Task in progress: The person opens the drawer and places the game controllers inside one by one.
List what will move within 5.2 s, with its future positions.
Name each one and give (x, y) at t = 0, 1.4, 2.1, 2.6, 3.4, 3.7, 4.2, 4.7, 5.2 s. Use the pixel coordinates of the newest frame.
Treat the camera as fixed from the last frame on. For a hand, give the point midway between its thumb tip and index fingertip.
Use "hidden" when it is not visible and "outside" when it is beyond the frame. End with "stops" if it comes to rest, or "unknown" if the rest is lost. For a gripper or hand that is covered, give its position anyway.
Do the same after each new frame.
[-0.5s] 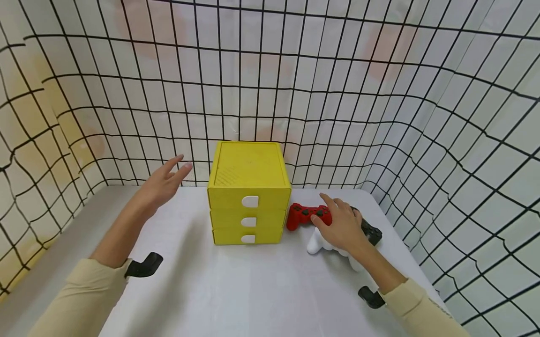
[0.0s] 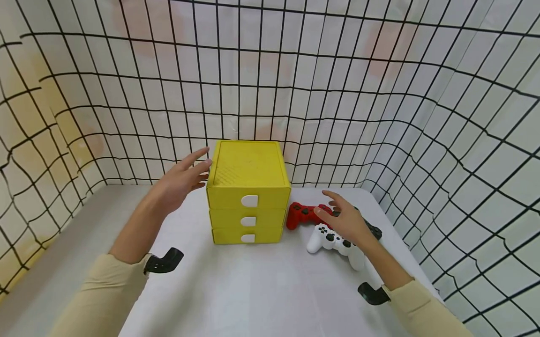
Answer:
yellow drawer with white handle: (249, 198) (249, 198) (249, 198) (249, 198) (249, 198) (248, 198) (248, 198) (248, 208) (249, 218)
left hand: (213, 156) (219, 169) (218, 168) unknown
right hand: (322, 200) (294, 209) (267, 208) (262, 205) (257, 202) (256, 203) (255, 204) (258, 215) (260, 227)

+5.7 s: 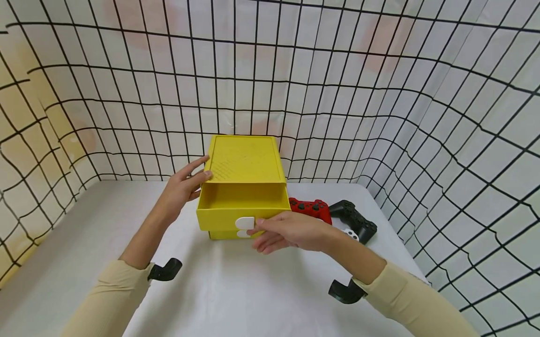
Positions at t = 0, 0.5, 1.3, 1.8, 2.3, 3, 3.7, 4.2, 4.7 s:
yellow drawer with white handle: (244, 220) (243, 229) (244, 234) stops
white game controller: (337, 235) (337, 235) (337, 235) (337, 235) (337, 235) (337, 235) (337, 235) (337, 235) (322, 239)
right hand: (257, 230) (260, 235) (267, 244) (293, 211) (316, 181) (338, 207) (343, 228) (342, 235) (340, 238)

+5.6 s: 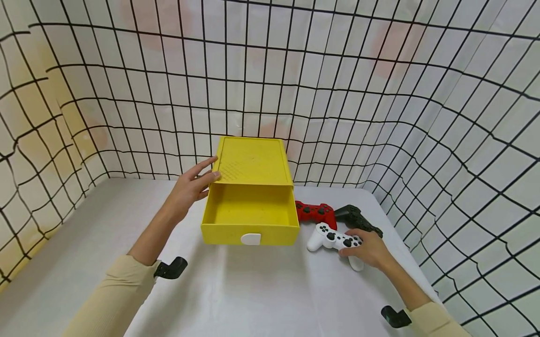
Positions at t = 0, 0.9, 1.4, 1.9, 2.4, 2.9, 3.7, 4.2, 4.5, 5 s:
white game controller: (337, 242) (335, 239) (334, 229) (333, 214) (334, 190) (328, 171) (290, 171) (266, 181) (262, 188) (258, 188)
right hand: (345, 242) (345, 240) (344, 232) (344, 217) (348, 193) (340, 175) (304, 176) (279, 185) (274, 190) (270, 190)

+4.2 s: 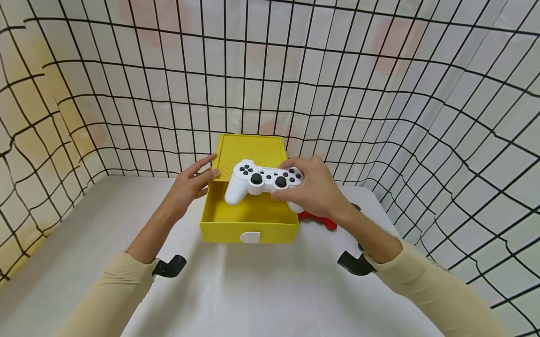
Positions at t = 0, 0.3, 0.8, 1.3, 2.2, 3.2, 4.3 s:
white game controller: (266, 180) (262, 187) (257, 186) (255, 193) (252, 206) stops
right hand: (279, 183) (274, 189) (270, 189) (267, 194) (264, 206) (263, 209) (267, 202)

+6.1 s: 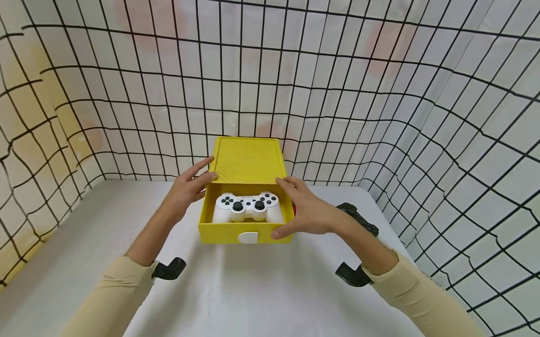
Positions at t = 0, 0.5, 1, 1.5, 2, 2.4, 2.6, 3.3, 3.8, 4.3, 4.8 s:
yellow drawer with white handle: (247, 234) (248, 234) (249, 231) (248, 210) (249, 197) stops
right hand: (277, 205) (277, 205) (277, 204) (277, 195) (278, 190) (278, 188) (278, 188) (283, 188) (282, 194) (279, 224) (274, 227)

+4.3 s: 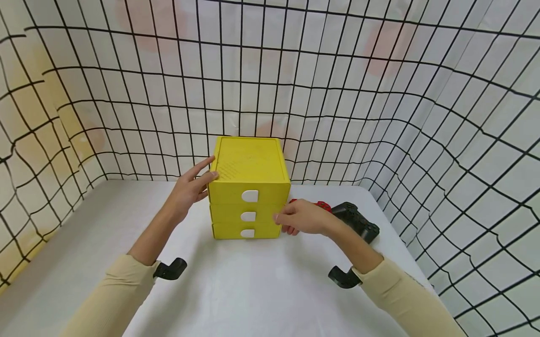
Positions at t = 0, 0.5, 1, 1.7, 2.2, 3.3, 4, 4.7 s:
right hand: (280, 223) (275, 226) (272, 227) (264, 226) (257, 226) (253, 221) (254, 220) (256, 224)

